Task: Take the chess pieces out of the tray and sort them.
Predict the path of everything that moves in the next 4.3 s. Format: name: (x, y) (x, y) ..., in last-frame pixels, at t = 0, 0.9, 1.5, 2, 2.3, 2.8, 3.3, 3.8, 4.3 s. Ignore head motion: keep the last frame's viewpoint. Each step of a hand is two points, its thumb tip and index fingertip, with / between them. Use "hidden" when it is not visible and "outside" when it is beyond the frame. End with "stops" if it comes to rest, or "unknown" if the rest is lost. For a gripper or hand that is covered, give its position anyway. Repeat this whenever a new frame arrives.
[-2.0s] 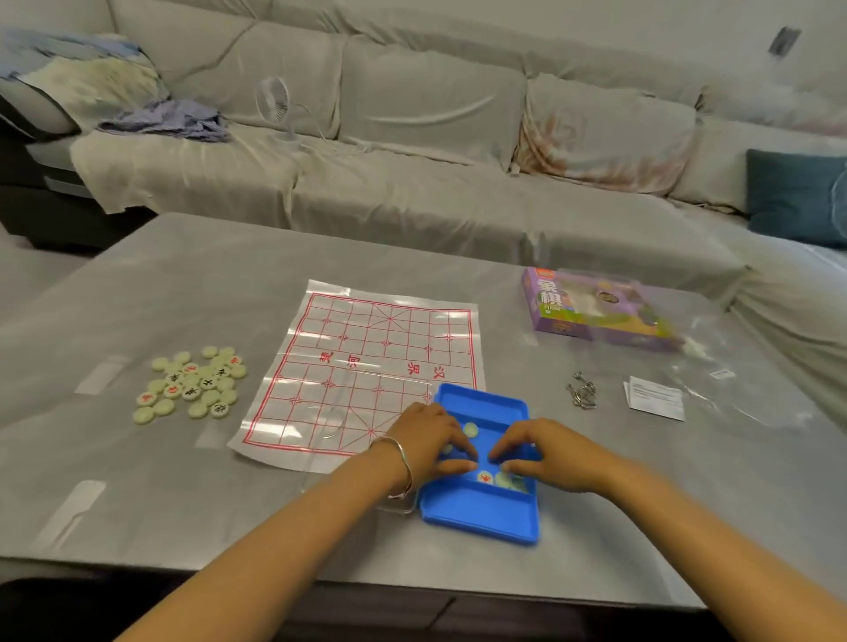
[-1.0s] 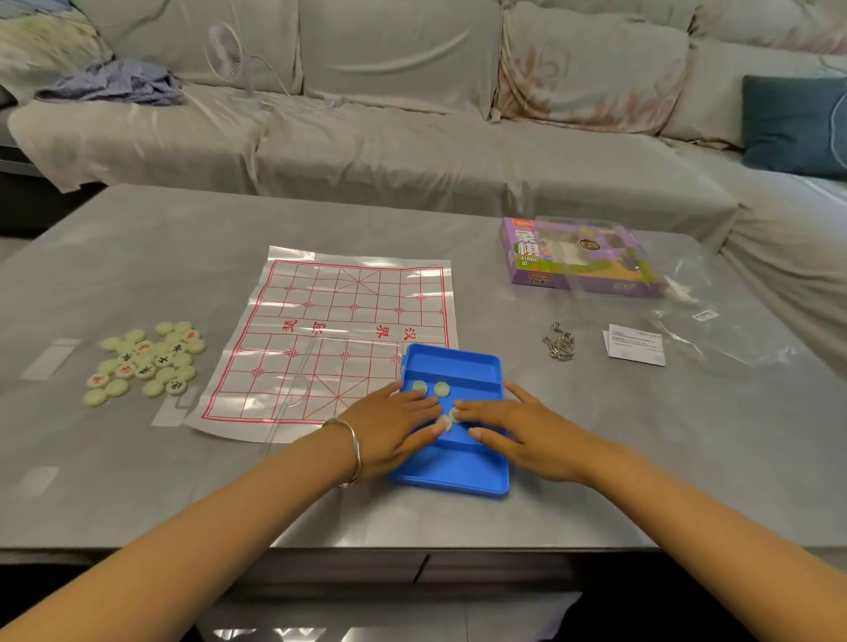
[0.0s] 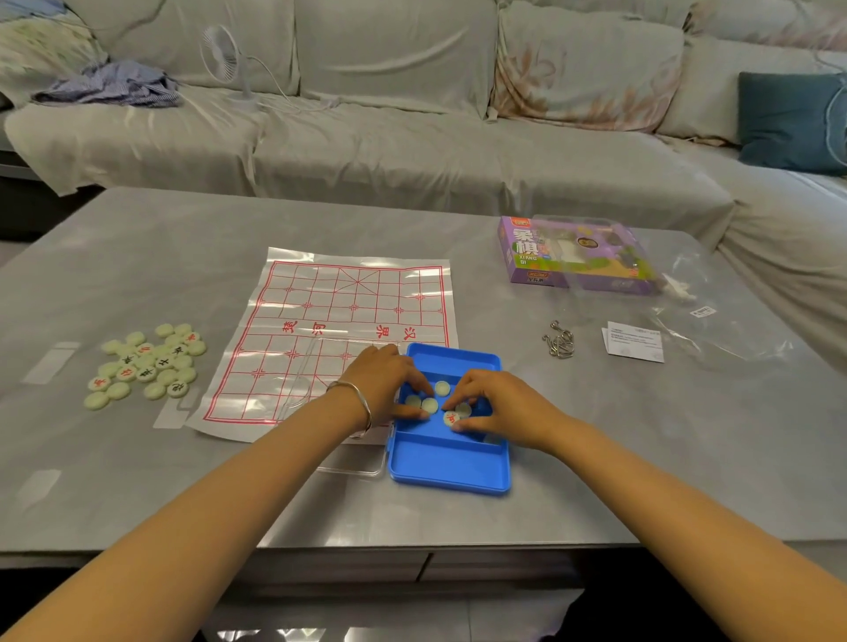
pale round chess piece, red character: (413, 402) (310, 350) (116, 404) (101, 418) stops
pale round chess piece, red character: (453, 420) (342, 352) (151, 396) stops
pale round chess piece, red character: hidden hidden hidden hidden hidden hidden hidden (453, 408) (356, 370)
pale round chess piece, red character: hidden hidden hidden hidden hidden hidden (471, 392) (483, 402) (398, 383)
left hand: (435, 408)/(434, 386) (313, 355)/(315, 337) (126, 409)/(110, 394) (260, 391)/(256, 371) (427, 397)/(432, 383) (489, 448)/(505, 415) (459, 400)/(458, 381) (472, 417)/(472, 392) (357, 376)/(357, 359)
right hand: (448, 422)/(440, 406) (342, 358)/(342, 343) (146, 398)/(156, 382) (343, 357)/(335, 350) (475, 389)/(468, 386) (533, 397)/(504, 388) (485, 401)/(473, 382) (476, 399)/(468, 378) (391, 386)/(397, 360)

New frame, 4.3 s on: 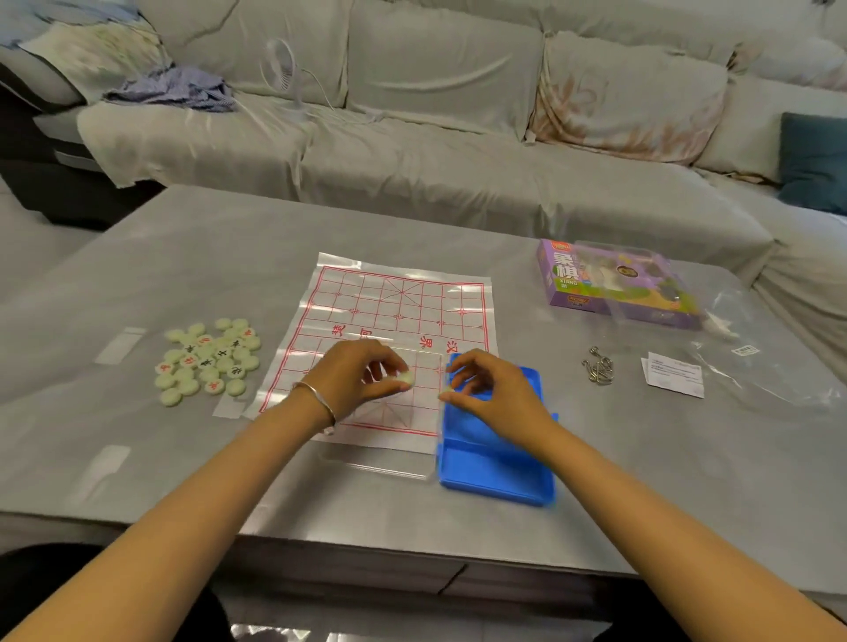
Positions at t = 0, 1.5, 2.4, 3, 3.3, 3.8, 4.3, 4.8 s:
blue plastic tray with clear lid: (495, 432) (495, 432) (511, 429) (526, 430) (637, 405) (683, 423) (713, 438) (690, 433)
white chessboard sheet with red grid: (389, 347) (389, 347) (389, 347) (389, 347) (389, 347) (389, 347) (389, 347) (412, 349)
pale round chess piece, red character: (405, 379) (181, 404) stops
pale round chess piece, red character: (446, 394) (219, 399) stops
left hand: (407, 384)/(406, 368) (360, 386)/(341, 359) (410, 305)/(399, 296) (513, 383)/(503, 369) (564, 357)/(558, 339) (591, 408)/(586, 385) (456, 381)/(444, 345) (397, 407)/(377, 366)
right hand: (439, 397)/(447, 372) (481, 391)/(489, 357) (546, 400)/(536, 396) (562, 394)/(545, 396) (672, 400)/(667, 393) (701, 428)/(750, 450) (625, 403)/(655, 374) (469, 430)/(469, 378)

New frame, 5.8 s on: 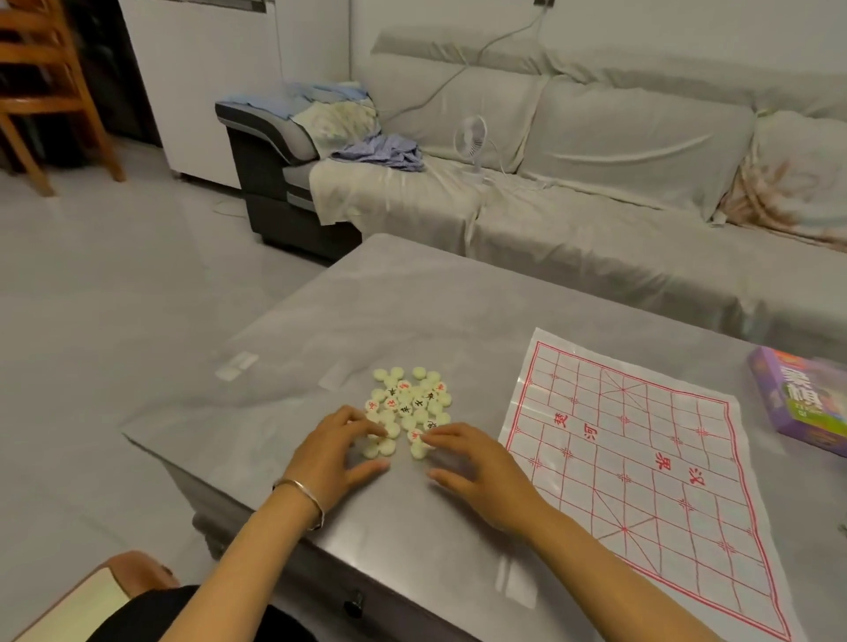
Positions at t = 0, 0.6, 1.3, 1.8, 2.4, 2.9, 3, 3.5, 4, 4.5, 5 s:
pale round chess piece, red character: (371, 450) (393, 466) (411, 473) stops
pale round chess piece, red character: (386, 447) hidden hidden (390, 463) (386, 471) stops
left hand: (393, 461)/(389, 434) (404, 475)/(394, 464) (407, 455)/(397, 441) (401, 463)/(400, 458) (391, 447)/(393, 435) (397, 447)/(392, 431) (398, 445)/(390, 432) (398, 420)/(380, 436) (393, 432)/(395, 418) (397, 415)/(392, 416) (396, 412)/(382, 422)
right hand: (425, 468)/(417, 435) (419, 469)/(414, 454) (436, 456)/(438, 443) (444, 453)/(446, 449) (453, 427)/(439, 403) (431, 428)/(429, 414) (430, 429)/(431, 417) (448, 425)/(442, 410) (453, 416)/(452, 416) (431, 408)/(430, 396) (436, 381)/(438, 392)

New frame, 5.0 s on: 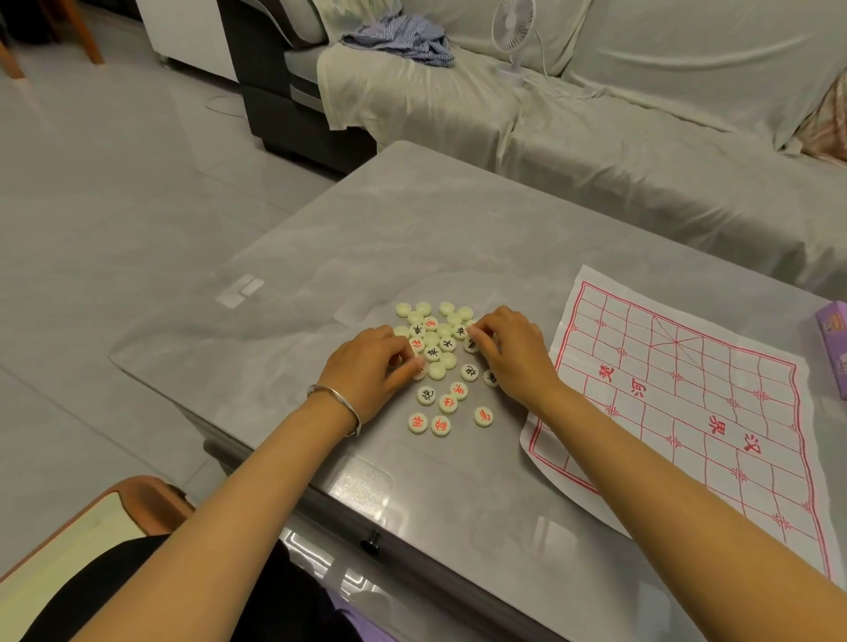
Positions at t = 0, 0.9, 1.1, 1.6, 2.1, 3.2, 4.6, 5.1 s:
left hand: (425, 356)/(408, 365) (460, 435)/(460, 376) (427, 402)/(429, 343) (439, 430)/(438, 363) (497, 429)/(491, 365) (453, 380)/(451, 319) (421, 375)/(437, 328) (415, 350)/(430, 306)
right hand: (471, 322)/(470, 334) (501, 401)/(492, 357) (491, 404)/(469, 362) (476, 397)/(449, 369) (546, 354)/(531, 324) (488, 350)/(507, 318) (510, 386)/(495, 337) (478, 302)/(483, 271)

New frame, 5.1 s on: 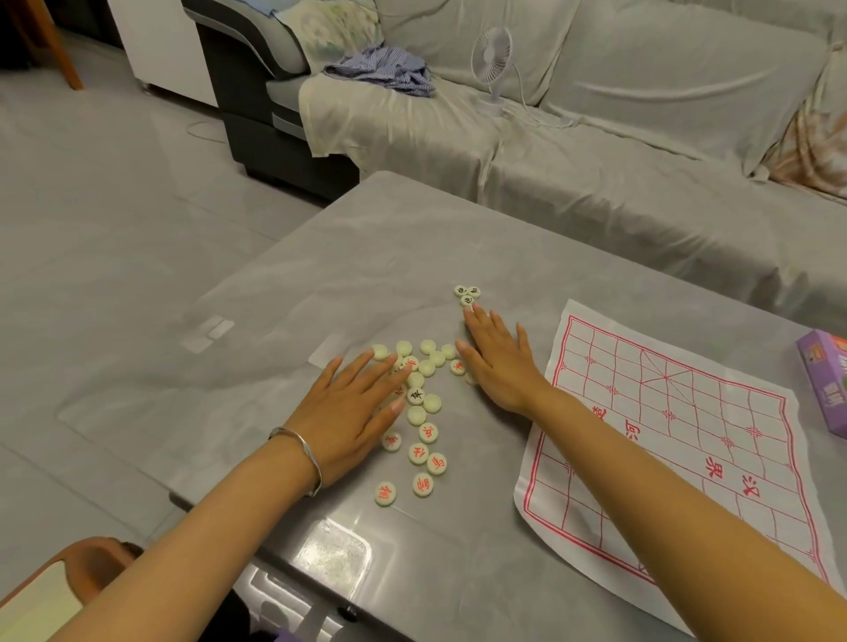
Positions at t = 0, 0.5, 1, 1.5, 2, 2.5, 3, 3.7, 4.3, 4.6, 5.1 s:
pale round chess piece, black character: (416, 394) (442, 403) (467, 410) (451, 420) (477, 363) (495, 322) stops
left hand: (392, 406)/(410, 351) (408, 416)/(412, 362) (450, 416)/(468, 389) (407, 400)/(427, 365) (381, 389)/(401, 358) (372, 420)/(398, 392) (374, 399)/(383, 353) (373, 435)/(394, 395) (416, 418)/(436, 368) (401, 389)/(402, 351) (401, 403)/(403, 370)
right hand: (461, 340)/(466, 307) (467, 401)/(442, 373) (477, 440)/(466, 397) (470, 436)/(447, 404) (495, 376)/(495, 344) (423, 394)/(398, 372) (418, 386)/(396, 361) (461, 429)/(436, 402) (471, 408)/(458, 363) (468, 445)/(460, 399) (429, 392)/(429, 368)

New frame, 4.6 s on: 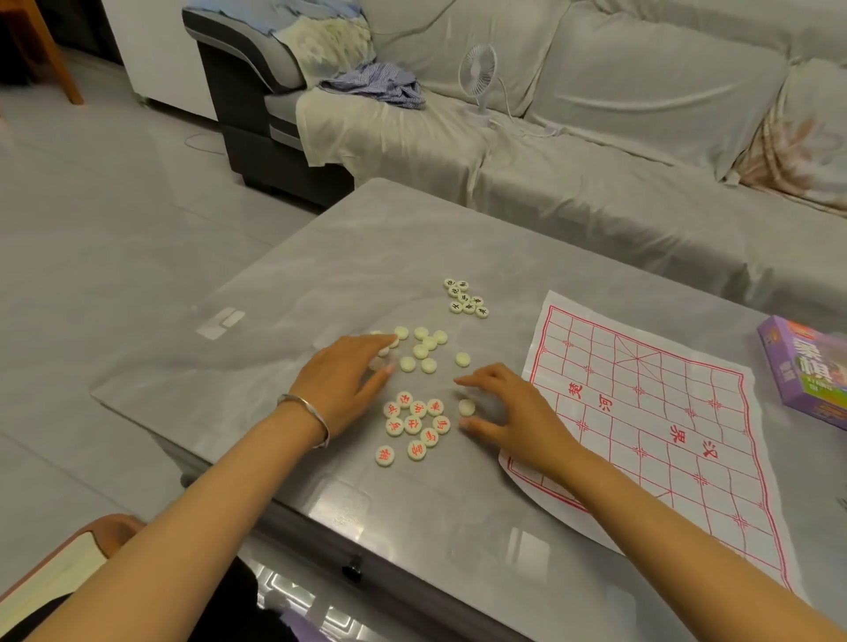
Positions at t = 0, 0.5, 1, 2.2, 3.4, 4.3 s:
left hand: (397, 363)/(397, 334) (398, 381)/(399, 353) (415, 380)/(405, 366) (413, 355)/(408, 350) (395, 339)/(401, 320) (425, 364)/(425, 337)
right hand: (457, 415)/(450, 375) (422, 371)/(422, 351) (420, 382)/(420, 371) (441, 365)/(432, 339) (435, 330)/(454, 304) (439, 349)/(433, 332)

